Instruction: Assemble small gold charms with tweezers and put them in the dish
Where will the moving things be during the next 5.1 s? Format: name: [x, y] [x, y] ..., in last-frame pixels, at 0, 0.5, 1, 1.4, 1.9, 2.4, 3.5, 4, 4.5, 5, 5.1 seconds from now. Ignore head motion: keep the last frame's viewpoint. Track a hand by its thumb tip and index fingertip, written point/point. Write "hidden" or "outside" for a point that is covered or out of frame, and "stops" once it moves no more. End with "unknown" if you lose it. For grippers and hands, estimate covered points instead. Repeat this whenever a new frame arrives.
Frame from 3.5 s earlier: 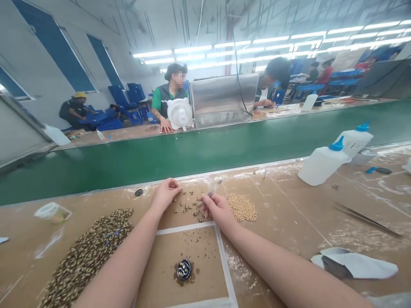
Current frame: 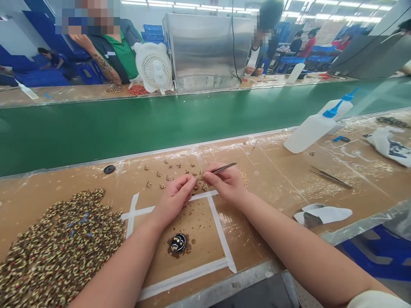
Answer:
metal tweezers: [217, 171] [220, 168] [218, 174] [189, 221] [188, 225] [212, 177] [217, 165] [221, 164] stops
small gold charm: [195, 180] [195, 180] [194, 188] [197, 177] [194, 177] [196, 178] stops
left hand: [195, 179]/[196, 190] [194, 175]/[193, 191] [194, 175]/[198, 184] [193, 180]/[202, 174] [191, 178]/[197, 176] [195, 179]/[197, 175] [199, 180]/[201, 178] [201, 181]/[196, 180] [197, 178]/[194, 176] [201, 183]/[198, 177] [200, 179]/[198, 180]
right hand: [204, 175]/[204, 183] [208, 170]/[206, 177] [205, 177]/[203, 188] [174, 236]/[182, 243] [174, 239]/[181, 246] [205, 174]/[205, 188] [216, 155]/[212, 170] stops

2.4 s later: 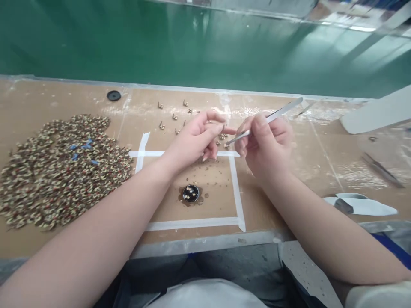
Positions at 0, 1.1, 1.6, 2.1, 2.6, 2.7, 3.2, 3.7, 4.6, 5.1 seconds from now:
metal tweezers: [265, 121] [268, 109] [276, 109] [277, 108] [276, 107] [275, 108] [269, 110] [267, 110] [269, 110] [273, 111]
left hand: [223, 126]/[225, 122] [231, 127]/[232, 127] [232, 130]/[223, 129] [228, 124]/[222, 123] [233, 131]/[227, 125] [233, 127]/[226, 129] [232, 128]/[223, 127] [233, 129]/[219, 127] [230, 126]/[217, 124] [228, 125]/[219, 123]
right hand: [257, 113]/[242, 137] [281, 87]/[252, 117] [279, 91]/[256, 116] [278, 91]/[254, 115] [276, 92]/[254, 115] [278, 91]/[253, 116] [266, 96]/[246, 119] [260, 97]/[243, 119] [264, 95]/[243, 119] [272, 96]/[246, 120]

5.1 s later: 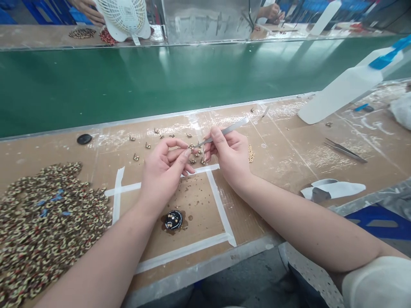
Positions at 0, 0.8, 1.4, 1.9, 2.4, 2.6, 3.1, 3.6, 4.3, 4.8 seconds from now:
metal tweezers: [223, 133] [229, 123] [214, 135] [242, 113] [228, 118] [228, 119] [212, 139] [216, 142] [218, 144] [221, 144]
small gold charm: [191, 148] [184, 130] hidden hidden hidden hidden hidden hidden hidden hidden
small gold charm: hidden hidden hidden [106, 190] [168, 146] [168, 151] [181, 168] [183, 163] [183, 164] [182, 157]
left hand: [192, 150]/[185, 148] [183, 134]/[180, 135] [95, 193]/[92, 193] [106, 193]/[98, 196] [172, 151]/[166, 149] [173, 153]/[168, 154] [184, 168]/[185, 171] [186, 161]/[186, 175] [185, 161]/[188, 176] [184, 160]/[192, 172]
right hand: [214, 123]/[206, 142] [226, 111]/[214, 128] [203, 129]/[201, 142] [228, 107]/[223, 125] [219, 116]/[223, 131] [218, 116]/[222, 132] [206, 131]/[197, 149] [207, 138]/[195, 152] [204, 142]/[196, 156] [208, 140]/[200, 158]

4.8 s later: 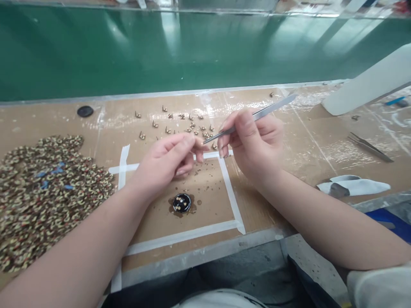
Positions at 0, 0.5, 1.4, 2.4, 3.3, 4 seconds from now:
metal tweezers: [249, 119] [197, 179] [195, 182] [204, 151] [228, 118] [226, 121]
small gold charm: [195, 137] [180, 135] [181, 135] [190, 137] [195, 146] [195, 143]
left hand: [198, 140]/[205, 154] [187, 137]/[175, 151] [184, 135]/[184, 129] [188, 143]/[189, 136] [197, 145]/[188, 141] [194, 145]/[176, 142]
right hand: [234, 113]/[218, 138] [176, 205]/[187, 204] [174, 214]/[184, 206] [182, 163]/[185, 169] [219, 107]/[211, 130] [218, 109]/[207, 131]

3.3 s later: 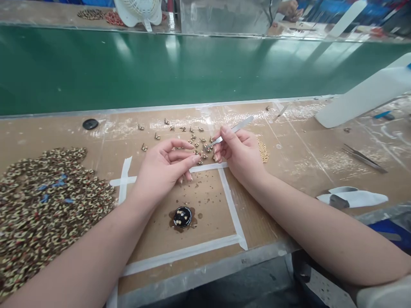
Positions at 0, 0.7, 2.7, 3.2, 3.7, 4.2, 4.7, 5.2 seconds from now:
metal tweezers: [231, 131] [230, 134] [271, 98] [246, 112] [254, 108] [238, 131] [242, 131] [246, 139]
small gold charm: hidden hidden hidden [176, 135] [189, 146] [201, 150] [201, 151] [201, 153]
left hand: [201, 156]/[192, 151] [198, 155]/[181, 152] unknown
right hand: [224, 121]/[214, 142] [223, 123]/[211, 142] [267, 82]/[249, 110] [238, 108]/[239, 126] [244, 103]/[235, 125] [228, 128]/[215, 142] [234, 127]/[216, 143] [227, 142]/[217, 152]

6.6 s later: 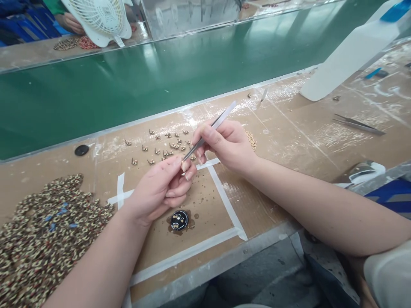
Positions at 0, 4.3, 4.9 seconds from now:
metal tweezers: [211, 130] [180, 150] [172, 198]
small gold charm: [182, 160] hidden [166, 145]
right hand: [199, 130]/[193, 146] [152, 164]/[167, 180] [152, 223]/[177, 223]

